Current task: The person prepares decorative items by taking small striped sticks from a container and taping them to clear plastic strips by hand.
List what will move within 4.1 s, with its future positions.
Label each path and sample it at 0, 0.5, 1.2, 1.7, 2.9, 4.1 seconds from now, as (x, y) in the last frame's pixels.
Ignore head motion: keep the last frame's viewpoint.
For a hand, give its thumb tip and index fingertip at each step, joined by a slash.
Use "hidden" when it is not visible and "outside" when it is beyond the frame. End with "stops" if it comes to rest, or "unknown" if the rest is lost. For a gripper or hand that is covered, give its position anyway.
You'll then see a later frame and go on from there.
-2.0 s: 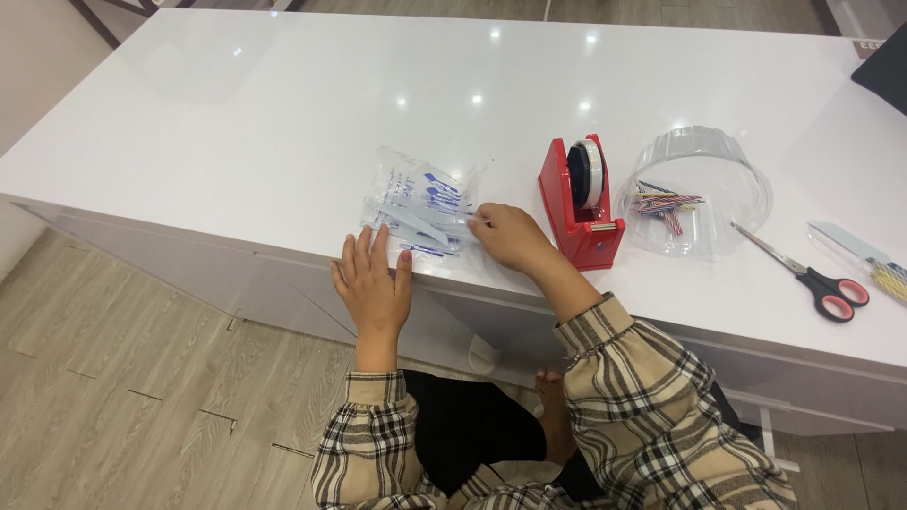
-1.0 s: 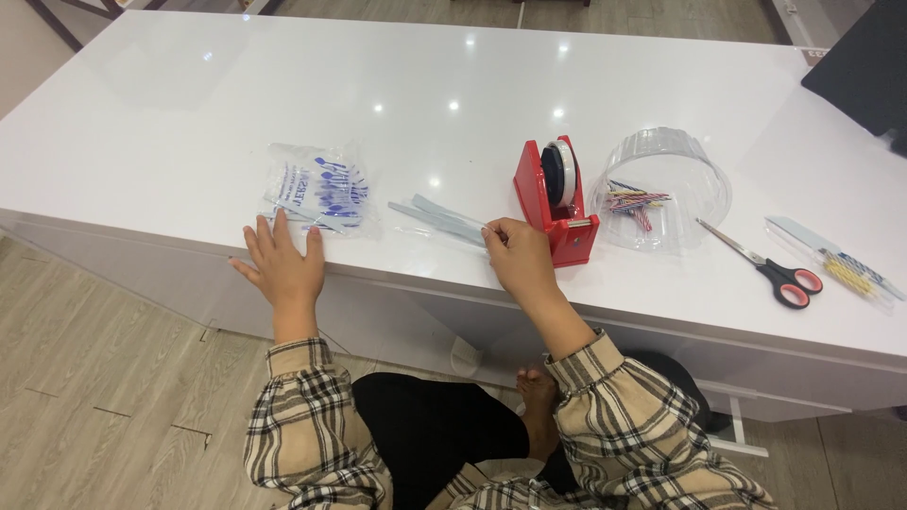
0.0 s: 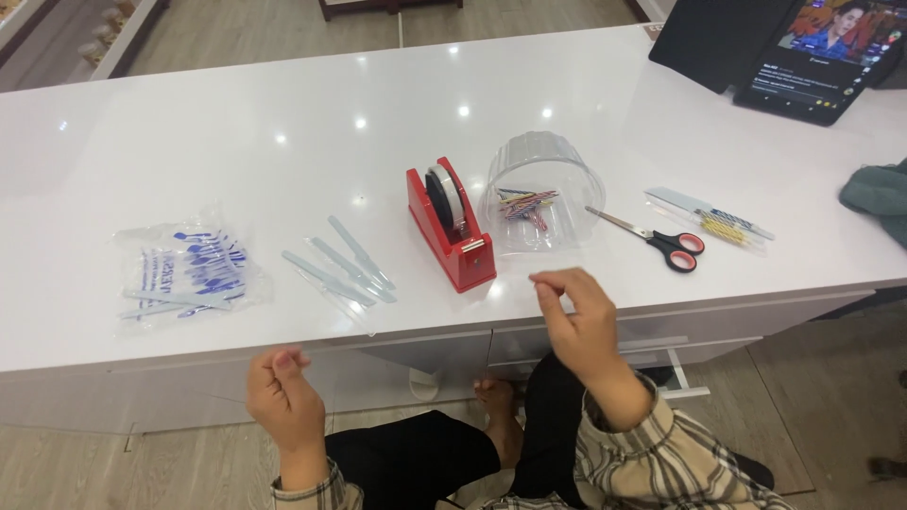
pink striped candle: hidden hidden hidden hidden (548, 207) (536, 324)
pink striped candle: hidden hidden hidden hidden (545, 209) (506, 338)
left hand: (285, 352)/(293, 350) (325, 392)/(360, 392) (347, 396)/(376, 395) (364, 395)/(391, 396) (458, 361)/(461, 351) (499, 333)/(494, 323)
right hand: (542, 286)/(530, 283) (555, 228)/(545, 209) (525, 215)/(523, 212) (537, 215)/(535, 221) (546, 213)/(538, 209) (529, 325)/(531, 318)

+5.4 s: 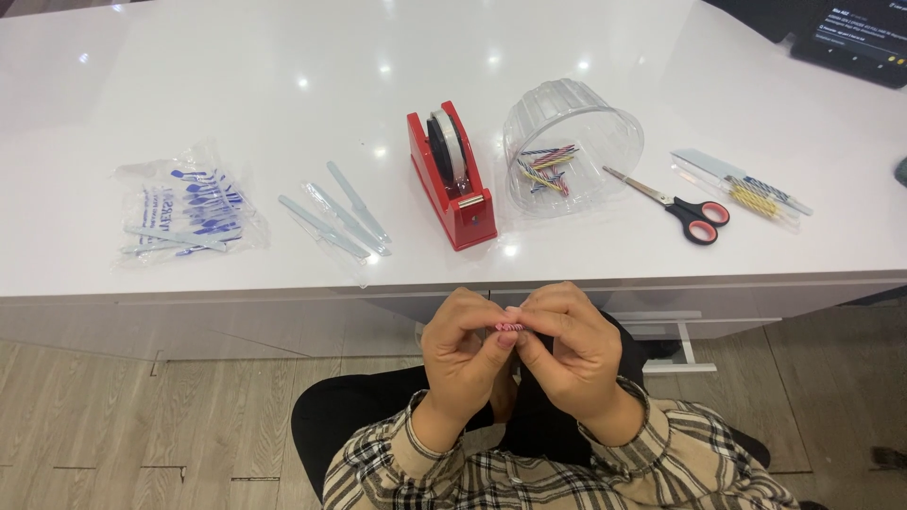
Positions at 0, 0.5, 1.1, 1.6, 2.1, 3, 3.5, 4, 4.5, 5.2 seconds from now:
pink striped candle: (509, 327) (522, 329) (438, 317) (436, 314) (440, 314) (439, 316) (440, 315) (450, 311) (499, 317) (496, 340)
pink striped candle: (505, 327) (513, 331) (432, 318) (430, 315) (433, 317) (433, 317) (434, 315) (444, 312) (494, 319) (484, 348)
small white candle holder: hidden hidden hidden hidden hidden hidden hidden (532, 151) (526, 304) (530, 329)
left hand: (518, 329)/(515, 317) (519, 338)/(524, 323) (442, 328)/(447, 316) (440, 325)/(446, 318) (441, 327)/(445, 316) (443, 328)/(449, 321) (442, 328)/(448, 319) (449, 321)/(457, 309) (495, 324)/(505, 323) (503, 348)/(509, 338)
right hand: (509, 329)/(510, 313) (512, 338)/(507, 328) (541, 186)/(525, 184) (532, 169)/(522, 155) (539, 168)/(527, 168) (549, 166)/(548, 179) (535, 162)/(536, 169) (543, 157)/(539, 154) (530, 305)/(520, 297) (536, 332)/(531, 321)

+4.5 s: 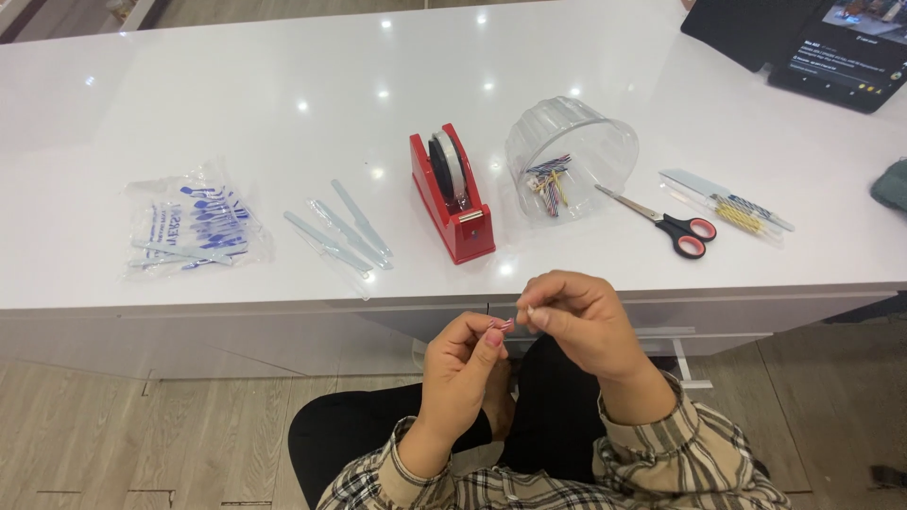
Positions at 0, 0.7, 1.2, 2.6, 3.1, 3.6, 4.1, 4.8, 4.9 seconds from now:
pink striped candle: (500, 326) (499, 347) (497, 354) (497, 357) (515, 352) (511, 344) (500, 351) (478, 351) (477, 351)
pink striped candle: (496, 327) (488, 354) (484, 364) (482, 365) hidden hidden hidden hidden hidden
small white candle holder: (527, 312) (531, 336) (526, 342) (525, 354) (534, 348) (539, 334) (524, 343) (506, 352) (505, 352)
left hand: (497, 332)/(507, 332) (505, 354)/(511, 344) (510, 355)/(509, 345) (515, 358)/(517, 364) (501, 345)/(514, 335) (465, 324)/(489, 317) (514, 354)/(511, 337) (495, 353)/(500, 349) (494, 353)/(499, 349)
right hand: (531, 313)/(521, 305) (537, 338)/(532, 327) (534, 342)/(528, 337) (528, 353)/(532, 354) (538, 344)/(539, 350) (545, 326)/(541, 339) (532, 332)/(526, 350) (514, 353)/(510, 361) (513, 355)/(509, 360)

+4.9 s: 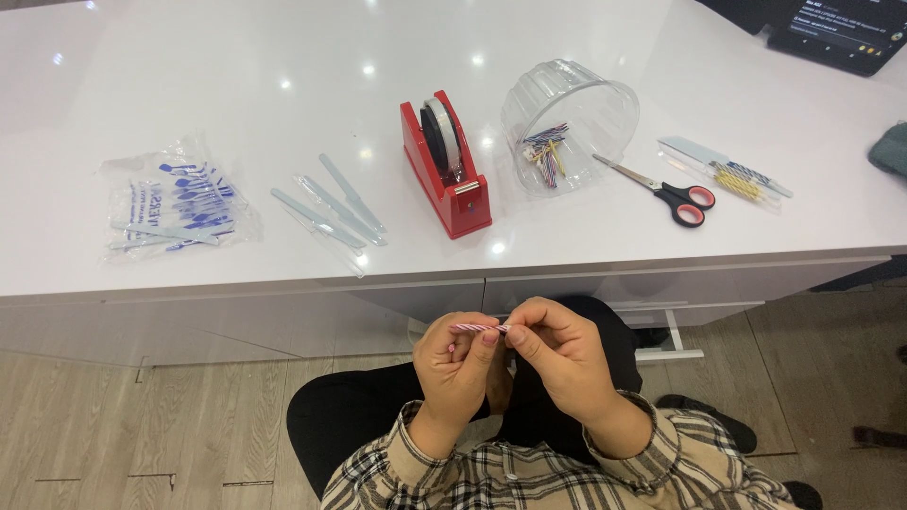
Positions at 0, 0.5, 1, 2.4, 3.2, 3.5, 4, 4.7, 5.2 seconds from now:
pink striped candle: (475, 327) (478, 323) (480, 322) (458, 302) (524, 221) (523, 229) stops
pink striped candle: hidden hidden hidden hidden hidden (502, 262) (466, 314) (484, 317) (488, 345)
small white candle holder: (503, 327) (506, 328) (508, 331) (472, 320) (496, 258) (504, 238) stops
small white candle holder: hidden hidden hidden hidden (579, 313) (550, 323) (510, 323) (523, 323) (517, 337)
left hand: (492, 328)/(496, 324) (494, 326)/(498, 324) (496, 328)/(498, 326) (457, 302)/(466, 308) (527, 239)/(524, 215) (499, 262)/(516, 252) (459, 309)/(462, 280) (478, 320)/(485, 306) (506, 343)/(507, 337)
right hand: (511, 330)/(507, 335) (512, 328)/(515, 333) (514, 335)/(512, 334) (544, 189)/(545, 191) (583, 317)/(580, 307) (550, 330)/(540, 316) (516, 326)/(503, 317) (530, 326)/(524, 320) (527, 337)/(522, 332)

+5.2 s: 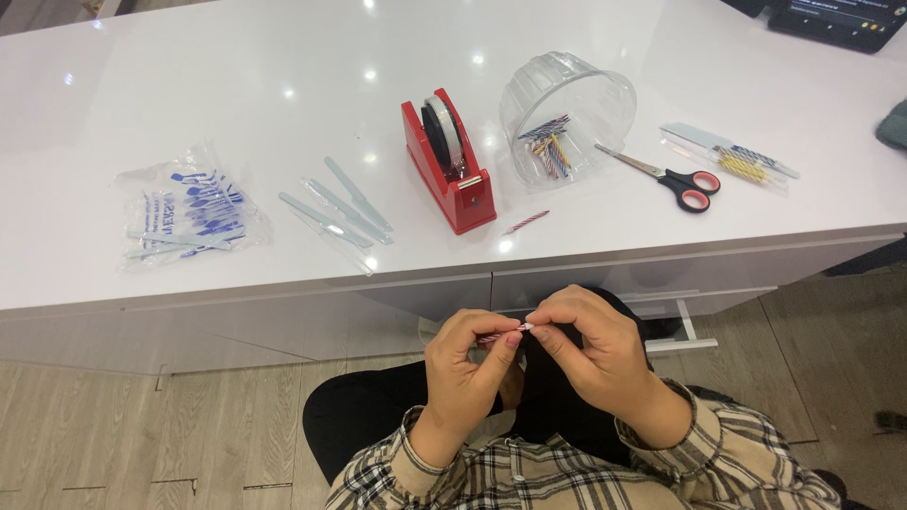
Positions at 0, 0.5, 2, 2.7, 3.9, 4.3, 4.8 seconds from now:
pink striped candle: (497, 336) (499, 339) (495, 339) (506, 321) (558, 209) stops
left hand: (516, 332)/(516, 327) (519, 334)/(519, 333) (519, 332)/(525, 342) (526, 335)/(517, 304) (544, 241)/(540, 227) (545, 238)/(542, 229) (540, 234)/(538, 224)
right hand: (536, 326)/(531, 321) (531, 330)/(530, 328) (528, 327)/(530, 333) (537, 315)/(535, 312) (557, 222)/(558, 216) stops

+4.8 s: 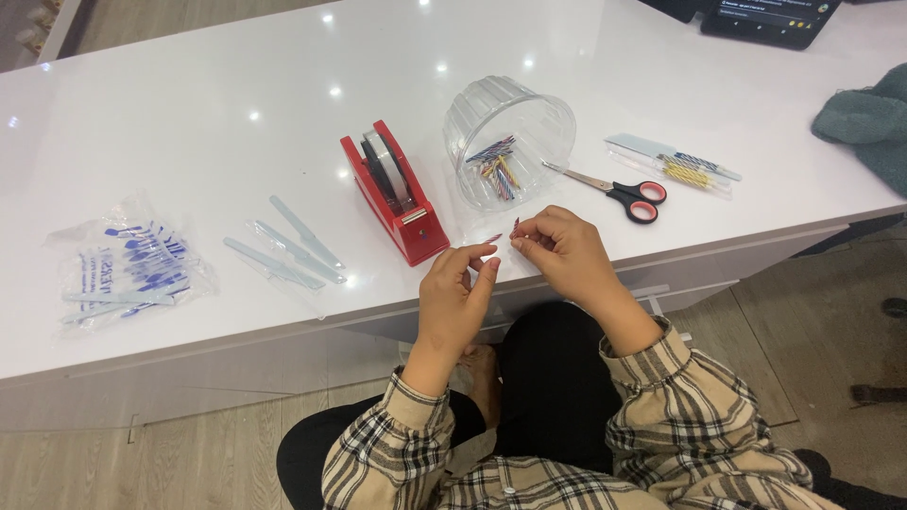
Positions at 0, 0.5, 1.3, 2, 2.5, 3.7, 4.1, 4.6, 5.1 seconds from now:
narrow clear plastic sleeve: (292, 286) (292, 286) (292, 286) (292, 286) (292, 286) (281, 304) (205, 330) (547, 344) (593, 312)
pink striped candle: (490, 239) (483, 245) (487, 284) (453, 307) (455, 316) (498, 321) (510, 338) (489, 406) (626, 396)
pink striped candle: (516, 228) (539, 223) (495, 280) (464, 304) (461, 311) (504, 315) (515, 333) (493, 400) (623, 391)
small white candle holder: hidden (526, 242) (509, 279) (488, 321) (485, 319) hidden hidden hidden hidden
left hand: (496, 260)/(494, 249) (480, 256)/(470, 237) (492, 297)/(493, 294) (468, 303)/(469, 301) (479, 313)/(475, 310) (288, 318)/(283, 309) (201, 369)/(200, 365) (513, 392)/(514, 365) (571, 364)/(578, 378)
right hand: (516, 242)/(515, 234) (526, 239)/(526, 233) (498, 303)/(493, 291) (484, 329)/(483, 310) (479, 324)/(478, 312) (517, 329)/(512, 329) (529, 350)/(521, 353) (507, 407)/(493, 406) (634, 386)/(625, 395)

